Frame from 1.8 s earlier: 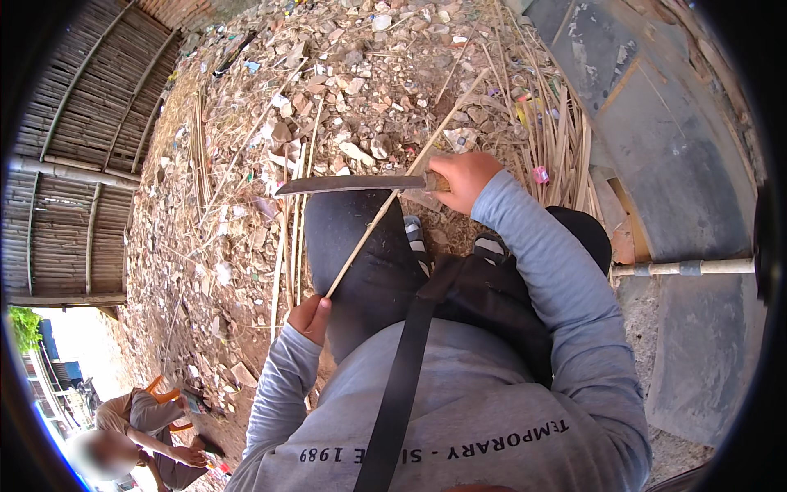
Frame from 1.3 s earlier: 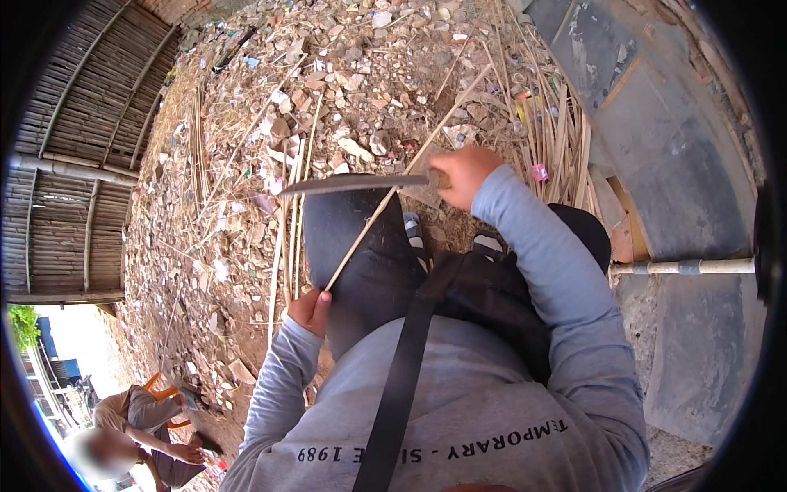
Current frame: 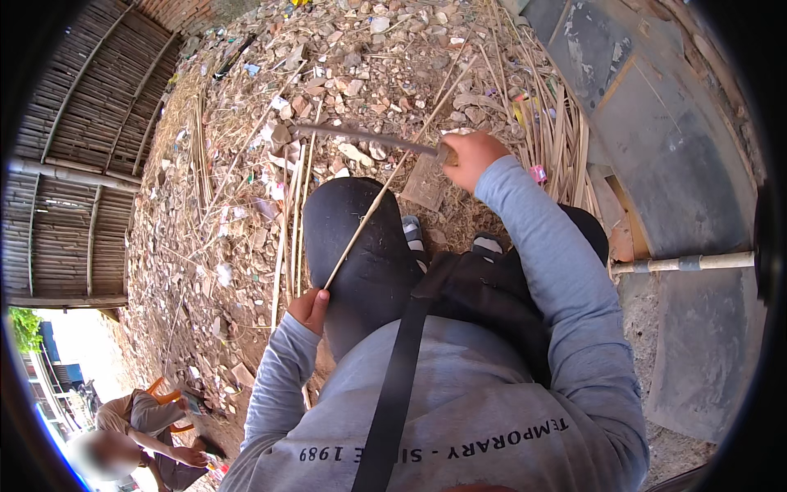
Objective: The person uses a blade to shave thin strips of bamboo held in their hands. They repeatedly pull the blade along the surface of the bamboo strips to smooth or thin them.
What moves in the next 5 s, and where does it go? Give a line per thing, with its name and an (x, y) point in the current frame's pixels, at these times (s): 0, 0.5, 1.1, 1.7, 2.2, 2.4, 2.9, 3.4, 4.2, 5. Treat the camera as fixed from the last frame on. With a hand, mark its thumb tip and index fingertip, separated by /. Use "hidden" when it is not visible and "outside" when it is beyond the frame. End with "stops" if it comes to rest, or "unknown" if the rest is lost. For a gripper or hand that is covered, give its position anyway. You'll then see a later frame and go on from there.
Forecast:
machete with wooden handle: (379, 138) (377, 161) (414, 114) (387, 155) (438, 112) (391, 153) (445, 130) (419, 123) (406, 130) (439, 91)
left hand: (326, 290)/(323, 304) (325, 288)/(324, 304) (326, 288)/(322, 301) (323, 289)/(318, 304) (318, 282)/(317, 301) (318, 285)/(315, 299) (318, 287)/(308, 301) stops
right hand: (450, 168)/(450, 150) (449, 171)/(449, 149) (462, 155)/(467, 141) (460, 168)/(460, 152) (474, 150)/(478, 137) (470, 162)/(470, 149) (483, 159)/(486, 145) (486, 150)/(486, 135) (477, 154)/(479, 138) (494, 140)/(499, 122)

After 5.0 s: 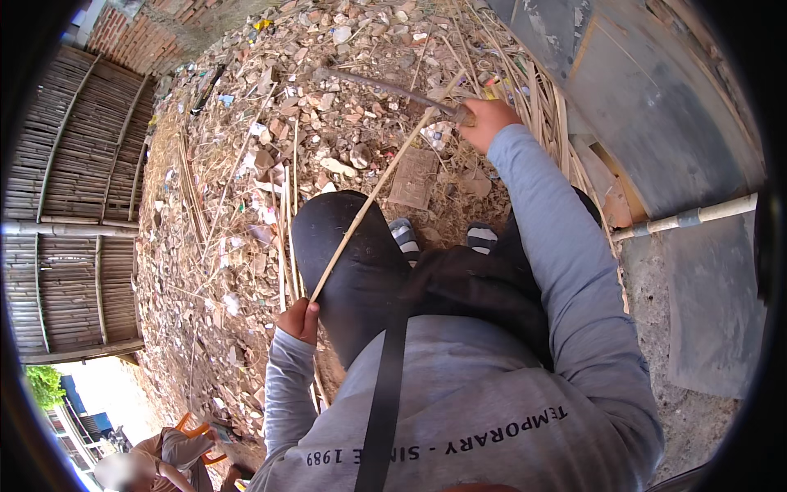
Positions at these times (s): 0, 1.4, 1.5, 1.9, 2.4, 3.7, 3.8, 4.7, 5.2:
machete with wooden handle: (402, 92) (342, 190) (345, 187) (355, 158) (334, 176) (344, 150) (349, 174) (350, 167) (381, 144)
long thin bamboo strip: (360, 215) (350, 205) (352, 207) (358, 211) (350, 207) (349, 211) (352, 221) (347, 227) (353, 230)
right hand: (464, 130)/(468, 111) (419, 183)/(411, 166) (419, 180)/(411, 163) (422, 174)/(417, 161) (409, 180)/(404, 160) (415, 166)/(416, 150) (419, 173)/(418, 157) (421, 173)/(419, 157) (435, 167)/(433, 152)

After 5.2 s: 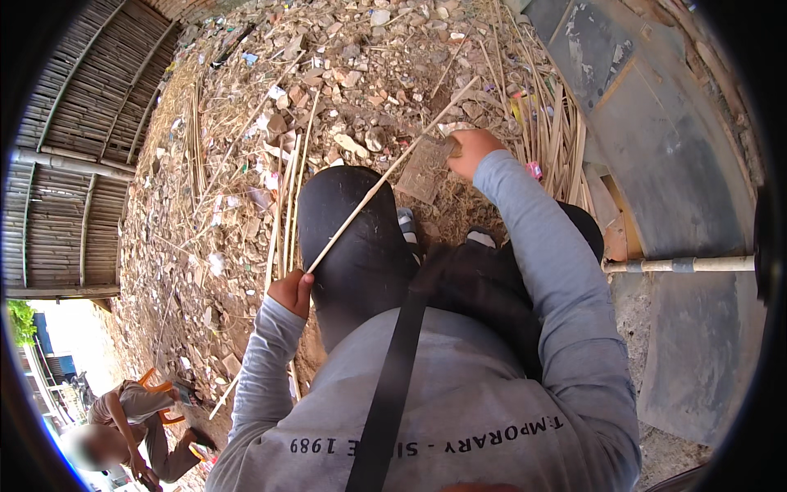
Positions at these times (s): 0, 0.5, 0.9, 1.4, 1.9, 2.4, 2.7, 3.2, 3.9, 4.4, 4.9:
machete with wooden handle: (400, 130) (405, 112) (389, 134) (366, 162) (372, 141) (362, 160) (364, 145) (398, 111) (373, 142) (383, 130) (394, 117)
right hand: (449, 163)/(449, 149) (458, 149)/(461, 137) (446, 160)/(448, 146) (430, 177)/(431, 158) (436, 170)/(437, 153) (440, 172)/(442, 157) (439, 165)/(441, 149) (446, 154)/(448, 141) (444, 166)/(447, 150) (444, 158)/(449, 144) (446, 152)/(450, 137)

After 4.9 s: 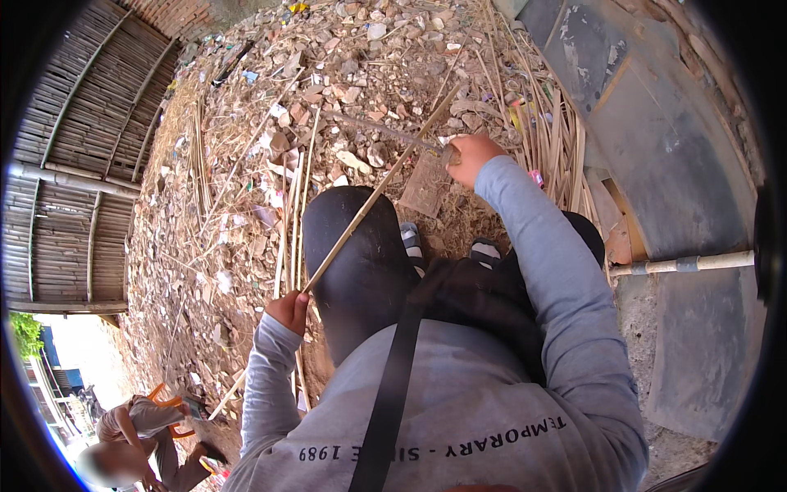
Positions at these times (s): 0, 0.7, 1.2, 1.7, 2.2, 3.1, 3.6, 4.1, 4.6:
machete with wooden handle: (396, 133) (393, 155) (405, 141) (390, 136) (387, 153) (417, 112) (399, 142) (406, 136) (389, 140)
right hand: (448, 166)/(452, 151) (454, 178)/(457, 158) (458, 173)/(460, 162) (454, 167)/(453, 152) (459, 169)/(461, 158) (469, 154)/(472, 140) (471, 166)/(470, 152) (463, 166)/(462, 150) (464, 162)/(463, 146)

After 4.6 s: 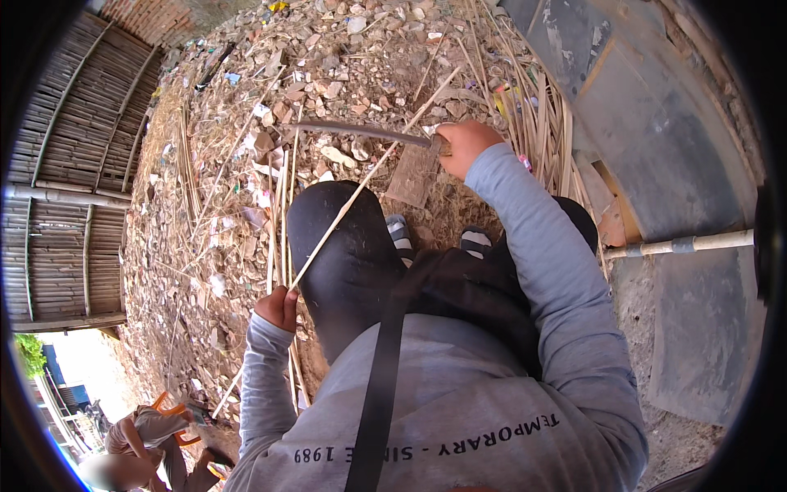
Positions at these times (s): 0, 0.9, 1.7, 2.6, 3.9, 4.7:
machete with wooden handle: (371, 133) (417, 101) (427, 92) (364, 145) (363, 141) (355, 153)
right hand: (449, 151)/(448, 135) (464, 137)/(466, 126) (474, 134)/(475, 122) (440, 160)/(445, 149) (426, 166)/(426, 152) (431, 172)/(429, 157)

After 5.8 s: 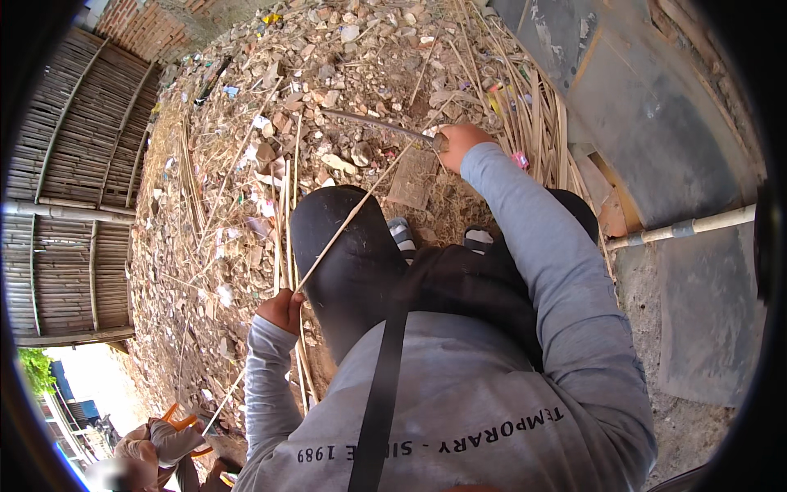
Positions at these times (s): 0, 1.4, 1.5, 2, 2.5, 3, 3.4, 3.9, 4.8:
machete with wooden handle: (387, 127) (412, 105) (401, 116) (386, 129) (451, 55) (424, 76) (455, 70) (416, 112) (331, 181)
long thin bamboo strip: (344, 224) (334, 238) (333, 239) (334, 235) (331, 213) (363, 202) (376, 182) (361, 181) (353, 198)
left hand: (298, 293)/(290, 308) (285, 308)/(278, 322) (286, 309)/(279, 323) (289, 310)/(282, 324) (296, 291)/(293, 305) (327, 264)/(316, 271) (296, 313)/(286, 308) (315, 299)/(306, 308) (307, 286)/(316, 299)
right hand: (441, 153)/(442, 142) (460, 143)/(459, 132) (457, 140)/(458, 132) (458, 144)/(458, 131) (462, 114)/(474, 108) (421, 129)/(421, 129) (439, 110)/(437, 108) (428, 141)/(438, 127) (400, 184)/(400, 167)

